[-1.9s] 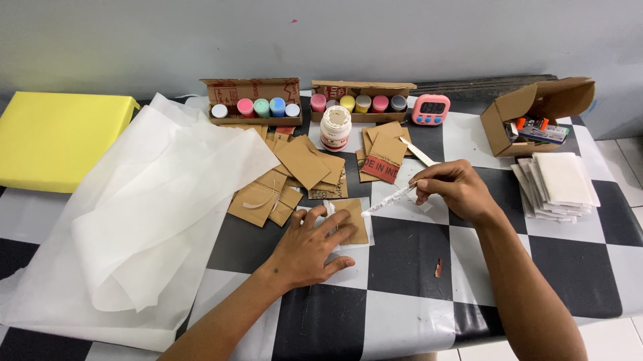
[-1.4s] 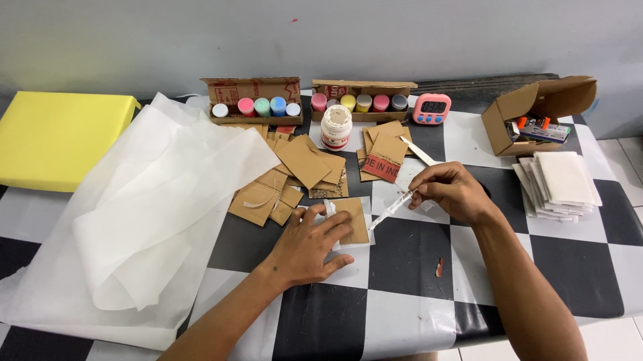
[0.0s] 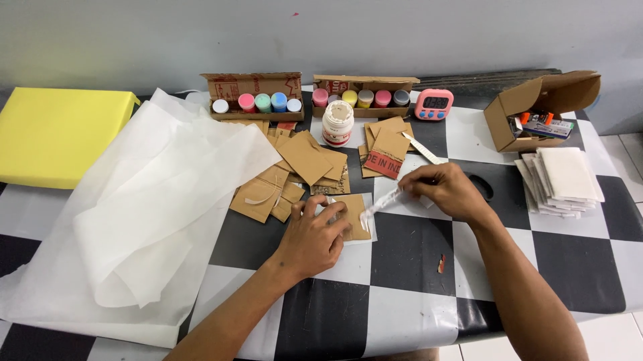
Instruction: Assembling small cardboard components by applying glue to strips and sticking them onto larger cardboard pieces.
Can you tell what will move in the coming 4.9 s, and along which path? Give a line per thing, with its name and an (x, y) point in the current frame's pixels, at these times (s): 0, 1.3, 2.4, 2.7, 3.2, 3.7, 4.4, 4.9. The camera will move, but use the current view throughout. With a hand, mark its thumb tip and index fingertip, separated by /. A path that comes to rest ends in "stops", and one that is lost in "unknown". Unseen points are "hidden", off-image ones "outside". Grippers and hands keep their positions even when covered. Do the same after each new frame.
glue-coated applicator stick: (387, 200) (386, 200) (386, 202) (386, 200) (387, 202) (389, 201) (384, 175) (388, 204)
right hand: (411, 189)/(398, 186) (408, 188)/(399, 187) (407, 191)/(398, 187) (407, 187)/(397, 183) (407, 188)/(398, 189) (409, 184)/(400, 184) (410, 165)/(402, 162) (405, 188)/(396, 188)

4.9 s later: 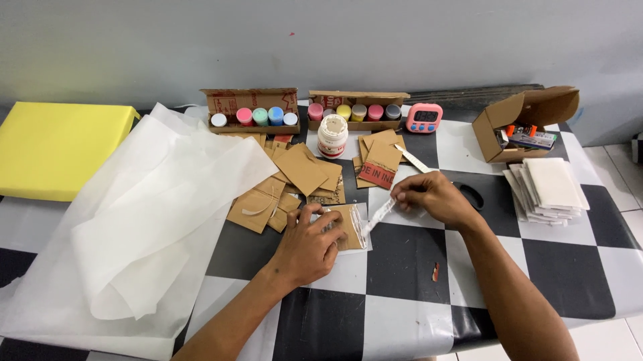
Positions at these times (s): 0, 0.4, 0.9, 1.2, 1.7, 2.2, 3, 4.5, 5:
glue-coated applicator stick: (382, 213) (381, 212) (377, 124) (343, 119) (335, 118) stops
left hand: (330, 241)/(340, 240) (330, 242)/(340, 240) (329, 242)/(341, 242) (329, 241)/(339, 242) (326, 242)/(340, 241) (280, 208)/(295, 203) (325, 229)/(324, 230) (331, 243)/(328, 232) (331, 243)/(338, 233)
right hand: (398, 197)/(390, 197) (396, 198)/(388, 196) (404, 118)/(411, 114) (355, 113)/(349, 111) (355, 217)/(348, 216) (352, 218)/(348, 222) (355, 221)/(348, 225) (369, 210)/(364, 202) (369, 210)/(367, 206)

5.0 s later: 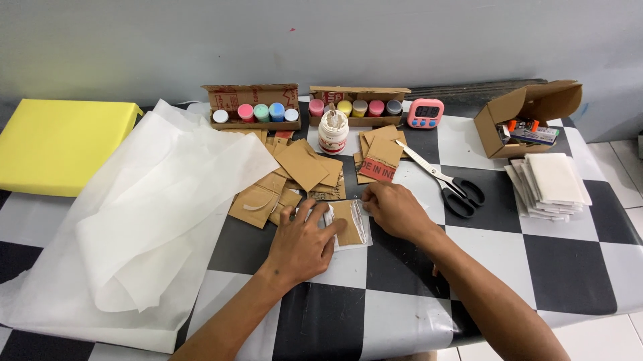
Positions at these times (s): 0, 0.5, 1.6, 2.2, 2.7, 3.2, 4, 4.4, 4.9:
left hand: (331, 238)/(338, 228) (330, 239)/(341, 225) (330, 238)/(341, 227) (330, 239)/(343, 224) (330, 238)/(343, 223) (333, 240)/(337, 214) (336, 242)/(326, 233) (338, 244)/(327, 233) (338, 245)/(328, 219)
right hand: (369, 206)/(367, 201) (367, 212)/(365, 199) (367, 223)/(360, 218) (357, 244)/(358, 221) (358, 249)/(359, 220) (356, 251)/(364, 219) (357, 240)/(361, 227) (357, 241)/(362, 229) (356, 246)/(361, 215)

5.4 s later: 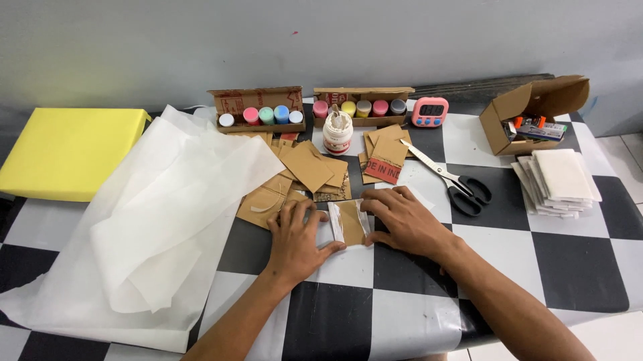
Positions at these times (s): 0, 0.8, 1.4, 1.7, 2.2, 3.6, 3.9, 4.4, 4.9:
cardboard piece covered in white paper: (350, 223) (350, 211) (359, 209) (433, 158) (584, 167) (566, 176) stops
cardboard piece with one red-taped side: (306, 166) (306, 166) (306, 166) (306, 166) (306, 166) (300, 164) (326, 164) (309, 176) (309, 176)
long white paper strip: hidden hidden hidden hidden hidden (224, 173) (225, 167) (278, 213) (341, 184)
left hand: (345, 246)/(323, 222) (333, 247)/(347, 218) (328, 236)/(341, 211) (332, 230)/(339, 209) (339, 233)/(341, 216) (251, 188)/(234, 173) (237, 177)/(235, 174) (336, 229)/(326, 196) (300, 214)/(284, 187)
right hand: (364, 245)/(362, 209) (368, 230)/(362, 226) (375, 217)/(380, 220) (449, 166)/(447, 165) (612, 171)/(607, 169) (323, 191)/(321, 172) (342, 192)/(349, 177) (335, 204)/(334, 197) (419, 136)/(425, 124)

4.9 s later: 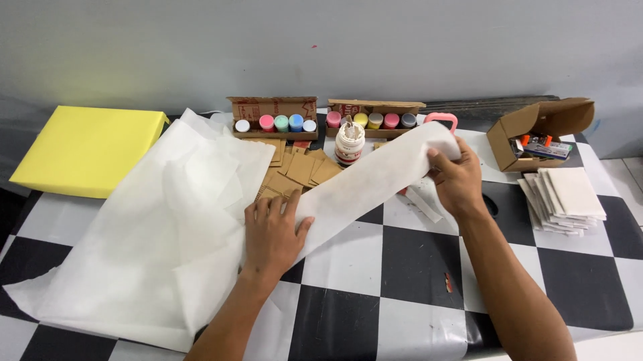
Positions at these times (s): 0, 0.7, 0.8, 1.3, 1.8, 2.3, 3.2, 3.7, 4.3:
cardboard piece with one red-taped side: (328, 172) (328, 172) (328, 172) (338, 181) (344, 182) (333, 210) (338, 229) (289, 188) (272, 187)
plain cardboard rectangle: (338, 181) (338, 181) (338, 181) (338, 181) (338, 181) (338, 181) (338, 181) (335, 185) (360, 170)
long white paper strip: (354, 193) (382, 238) (377, 247) (371, 260) (355, 260) stops
curled white paper strip: (209, 246) (232, 261) (236, 262) (241, 260) (234, 257) (228, 256) (226, 260) (222, 257) (206, 257)
left hand: (311, 220)/(297, 193) (350, 265)/(355, 255) (356, 274)/(353, 269) (359, 280)/(367, 262) (322, 209)/(322, 197) (325, 208)/(324, 212) (331, 228)/(326, 232) (281, 189)/(280, 204) (261, 181)/(249, 176)
right hand: (429, 149)/(436, 139) (436, 152)/(452, 128) (419, 165)/(422, 155) (351, 205)/(351, 192) (363, 202)/(365, 195) (354, 219)/(352, 212) (349, 238)/(343, 228) (348, 204)/(350, 188) (364, 194)/(364, 167)

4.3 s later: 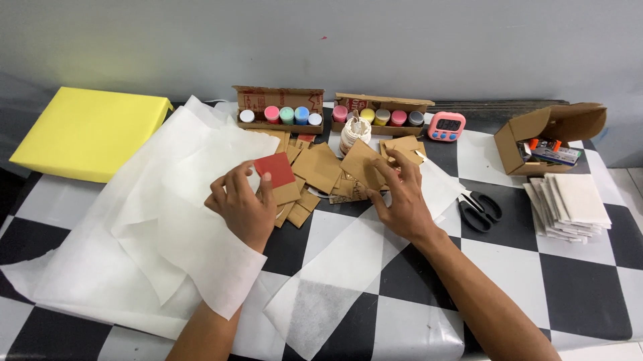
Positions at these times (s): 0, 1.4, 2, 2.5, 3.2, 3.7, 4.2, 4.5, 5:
plain cardboard rectangle: (366, 165) (405, 174) (382, 216) (380, 215) (378, 221) (378, 219) (382, 225) stops
long white paper strip: (359, 253) (366, 268) (371, 272) (373, 270) (372, 273) (372, 273) stops
curled white paper strip: (208, 246) (232, 250) stops
cardboard piece with black print: (348, 190) (348, 190) (348, 190) (348, 190) (348, 190) (348, 190) (348, 190) (363, 176) (358, 176)
left hand: (265, 172)/(253, 166) (353, 258)/(359, 239) (356, 271)/(360, 244) (356, 276)/(362, 247) (356, 272)/(359, 235) (357, 274)/(361, 236) (359, 281)/(364, 245) (360, 284)/(364, 213) (362, 285)/(361, 209)
right hand: (368, 189)/(371, 162) (393, 195)/(406, 149) (389, 212)/(383, 192) (390, 212)/(388, 194) (389, 223)/(380, 199) (388, 222)/(382, 199) (395, 231)/(389, 206) stops

